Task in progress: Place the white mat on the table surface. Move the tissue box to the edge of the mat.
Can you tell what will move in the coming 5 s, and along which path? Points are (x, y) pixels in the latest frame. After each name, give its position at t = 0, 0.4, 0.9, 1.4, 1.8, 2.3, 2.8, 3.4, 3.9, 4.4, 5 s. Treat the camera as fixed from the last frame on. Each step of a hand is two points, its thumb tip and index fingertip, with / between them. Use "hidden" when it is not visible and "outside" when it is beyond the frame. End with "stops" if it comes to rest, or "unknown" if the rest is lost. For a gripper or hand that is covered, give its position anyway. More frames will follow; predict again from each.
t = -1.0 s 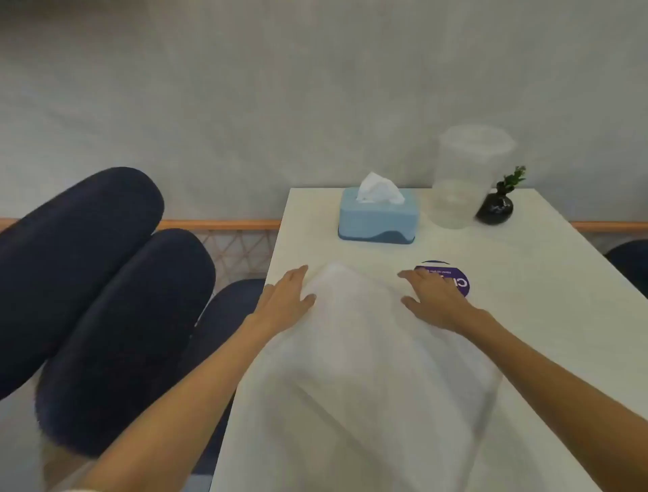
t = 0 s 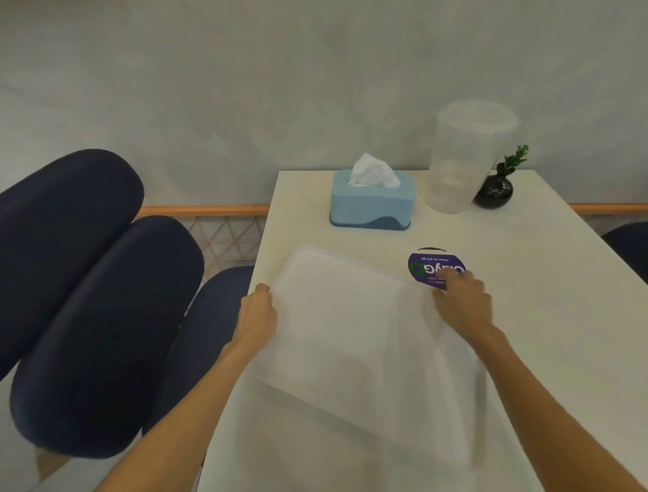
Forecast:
white rectangular tray-like mat: (369, 343) (360, 308) (357, 294) (351, 290) (352, 291) (344, 294) stops
light blue tissue box: (373, 199) (373, 199) (373, 199) (373, 199) (373, 199) (373, 199) (373, 199) (328, 190) (313, 173) stops
left hand: (262, 297)/(268, 302) (251, 297)/(262, 302) (254, 284)/(259, 294) (248, 286)/(252, 295) (249, 283)/(251, 288) (275, 244)/(270, 231) (334, 178)/(319, 183) (304, 179)/(297, 182) (289, 160)/(282, 163) (288, 159)/(279, 162) (286, 157)/(268, 162)
right hand: (441, 292)/(444, 276) (469, 311)/(461, 314) (457, 289)/(458, 293) (447, 287)/(445, 290) (450, 288)/(444, 290) (444, 257)/(446, 251) (410, 189)/(418, 189) (355, 180)/(357, 183) (337, 164)/(339, 168) (333, 161)/(337, 166) (340, 161)/(351, 161)

